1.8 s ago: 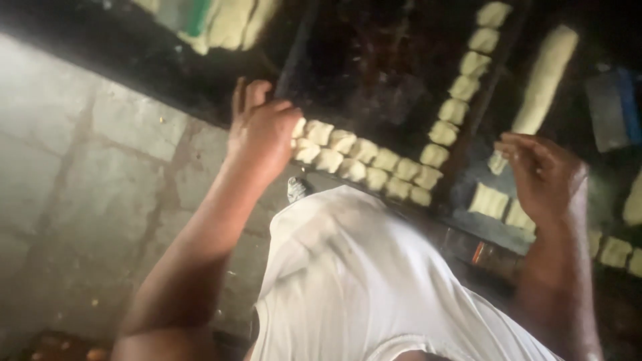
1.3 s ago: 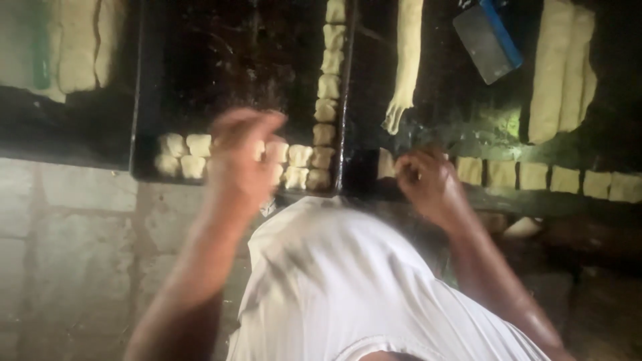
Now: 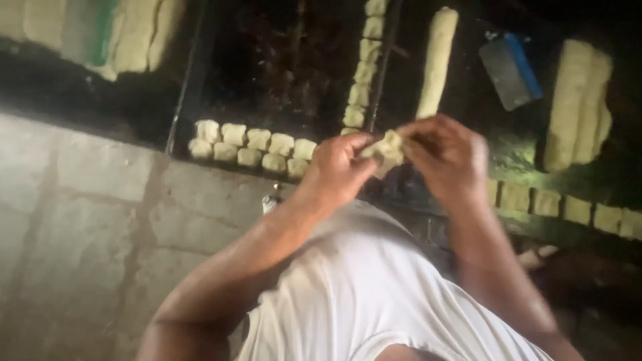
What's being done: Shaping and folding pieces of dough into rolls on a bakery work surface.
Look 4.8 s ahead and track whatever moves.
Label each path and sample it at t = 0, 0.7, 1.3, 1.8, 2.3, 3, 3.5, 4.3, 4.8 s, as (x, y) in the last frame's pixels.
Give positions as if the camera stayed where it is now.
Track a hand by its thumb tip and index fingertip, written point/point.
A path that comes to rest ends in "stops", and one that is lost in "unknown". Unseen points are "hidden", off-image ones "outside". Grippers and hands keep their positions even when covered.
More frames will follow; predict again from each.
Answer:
small pale dough piece: (385, 149) (392, 159) (412, 173) (362, 171) (310, 142) (336, 132) (315, 132) stops
small pale dough piece: (455, 190) (455, 190) (455, 190) (455, 190) (455, 190) (455, 190) (398, 174) (338, 124) (396, 157)
left hand: (378, 159)/(381, 148) (390, 152)/(397, 144) (407, 185)/(408, 165) (366, 175)/(360, 171) (274, 133)/(267, 113) (332, 130)/(337, 130) (395, 182)/(394, 163) (346, 125)/(344, 110) (409, 180)/(390, 96)
right hand: (402, 152)/(401, 136) (406, 177)/(408, 172) (409, 165)/(417, 156) (376, 164)/(369, 148) (333, 133)/(333, 132) (485, 167)/(483, 158) (413, 169)/(414, 158) (403, 194)/(398, 187) (401, 158)/(397, 138)

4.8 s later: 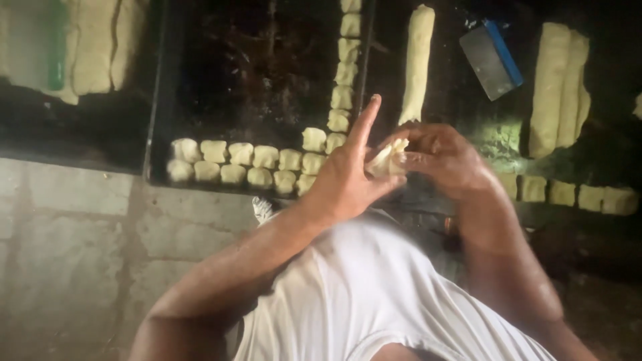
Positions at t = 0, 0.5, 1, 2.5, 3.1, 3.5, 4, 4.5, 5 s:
small pale dough piece: (387, 158) (388, 166) (415, 163) (375, 146) (323, 119) (329, 118) (315, 110) stops
small pale dough piece: (478, 185) (478, 185) (478, 185) (478, 185) (478, 185) (478, 185) (469, 191) (341, 135) (326, 119)
left hand: (403, 178)/(378, 97) (390, 163)/(396, 148) (410, 176)/(404, 154) (258, 130)/(250, 104) (323, 115)/(324, 103) (324, 112)/(325, 109) (398, 166)/(396, 151) (341, 140)/(340, 122) (336, 128)/(336, 112)
right hand: (393, 156)/(389, 136) (393, 187)/(397, 173) (422, 162)/(424, 150) (379, 148)/(383, 123) (412, 145)/(411, 139) (503, 169)/(500, 162) (470, 194)/(474, 188) (417, 115)/(419, 108) (407, 144)/(408, 137)

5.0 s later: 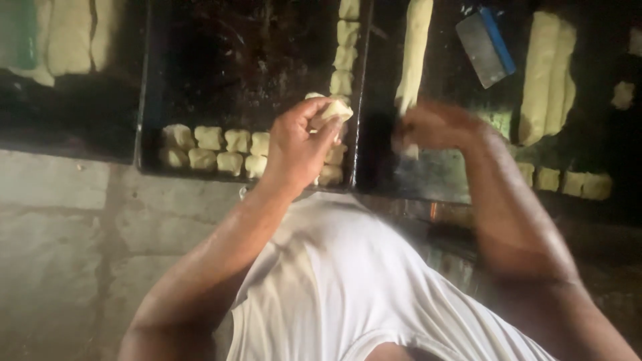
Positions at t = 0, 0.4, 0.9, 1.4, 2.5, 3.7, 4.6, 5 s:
small pale dough piece: (334, 113) (394, 140) (408, 144) (438, 163) (406, 167) (386, 150) (338, 85) (336, 86)
left hand: (341, 122)/(340, 105) (385, 150)/(389, 139) (395, 152)/(407, 144) (427, 170)/(425, 162) (398, 180)/(387, 140) (333, 123)/(331, 90) (334, 84)/(331, 71) (329, 80)/(329, 71)
right hand: (406, 140)/(406, 132) (407, 149)/(411, 139) (404, 162)/(416, 143) (438, 151)/(439, 134) (407, 150)/(407, 142) (392, 140)/(393, 134) (417, 128)/(412, 120) (487, 161)/(484, 158)

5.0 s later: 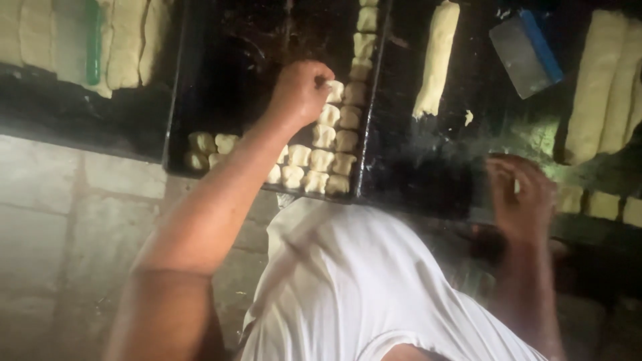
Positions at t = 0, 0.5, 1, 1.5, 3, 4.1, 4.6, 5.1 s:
small pale dough piece: (333, 91) (321, 87) stops
small pale dough piece: (512, 189) (512, 189) (439, 193) (310, 110) (427, 164) (401, 171) (395, 161) (378, 154)
left hand: (331, 86)/(331, 77) (309, 73)/(317, 71) (416, 179)/(417, 165) (316, 119)/(313, 111) (410, 156)/(412, 144) (405, 181)/(393, 136) (396, 162)/(397, 144) (369, 150)/(352, 116)
right hand: (497, 166)/(494, 163) (559, 179)/(557, 161) (458, 194)/(459, 183) (434, 115)/(433, 107) (430, 159)/(429, 153) (409, 149)/(409, 140) (411, 181)/(410, 173) (394, 147)/(395, 142)

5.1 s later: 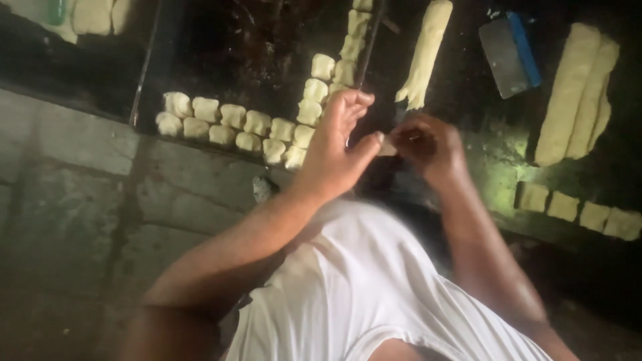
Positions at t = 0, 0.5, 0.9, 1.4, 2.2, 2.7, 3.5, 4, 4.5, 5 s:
small pale dough piece: (386, 144) (398, 144) (349, 49) (361, 57) (355, 57) (353, 52) stops
small pale dough piece: (534, 197) (534, 197) (534, 197) (534, 197) (534, 197) (528, 211) (351, 99) (405, 133) (420, 146) (456, 159)
left hand: (381, 139)/(368, 102) (282, 105)/(280, 90) (307, 78)/(298, 53) (363, 58)/(365, 46) (352, 54)/(362, 49) (436, 141)/(443, 123) (351, 108)/(349, 88) (410, 150)/(412, 126) (423, 139)/(427, 130) (442, 166)/(430, 167)
right hand: (400, 139)/(400, 135) (396, 148)/(404, 127) (371, 64)/(390, 43) (445, 155)/(445, 144) (591, 199)/(590, 189) (528, 218)/(541, 207) (439, 152)/(431, 148) (419, 127)/(425, 106) (423, 168)/(432, 159) (468, 162)/(476, 150)

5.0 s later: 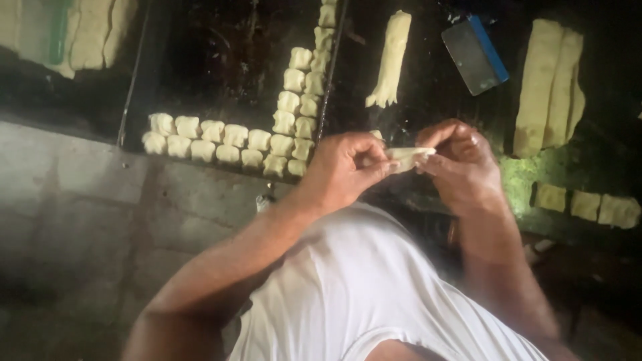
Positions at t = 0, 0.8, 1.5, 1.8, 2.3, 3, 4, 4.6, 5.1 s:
small pale dough piece: (406, 157) (379, 162) (344, 157) (316, 152) (304, 47) (328, 49) stops
small pale dough piece: (550, 198) (550, 198) (550, 198) (550, 198) (550, 198) (550, 198) (387, 189) (323, 136) (365, 138)
left hand: (393, 166)/(383, 168) (373, 176)/(365, 140) (338, 161)/(342, 150) (305, 154)/(289, 107) (284, 75)/(278, 56) (330, 41)/(330, 37) (400, 187)/(404, 182) (321, 143)/(314, 110) (360, 142)/(367, 125)
right hand: (423, 159)/(430, 146) (395, 151)/(392, 139) (356, 162)/(355, 155) (335, 149)/(321, 135) (359, 49)/(352, 42) (512, 186)/(510, 178) (422, 174)/(417, 165) (404, 125)/(398, 116) (404, 183)/(393, 173)

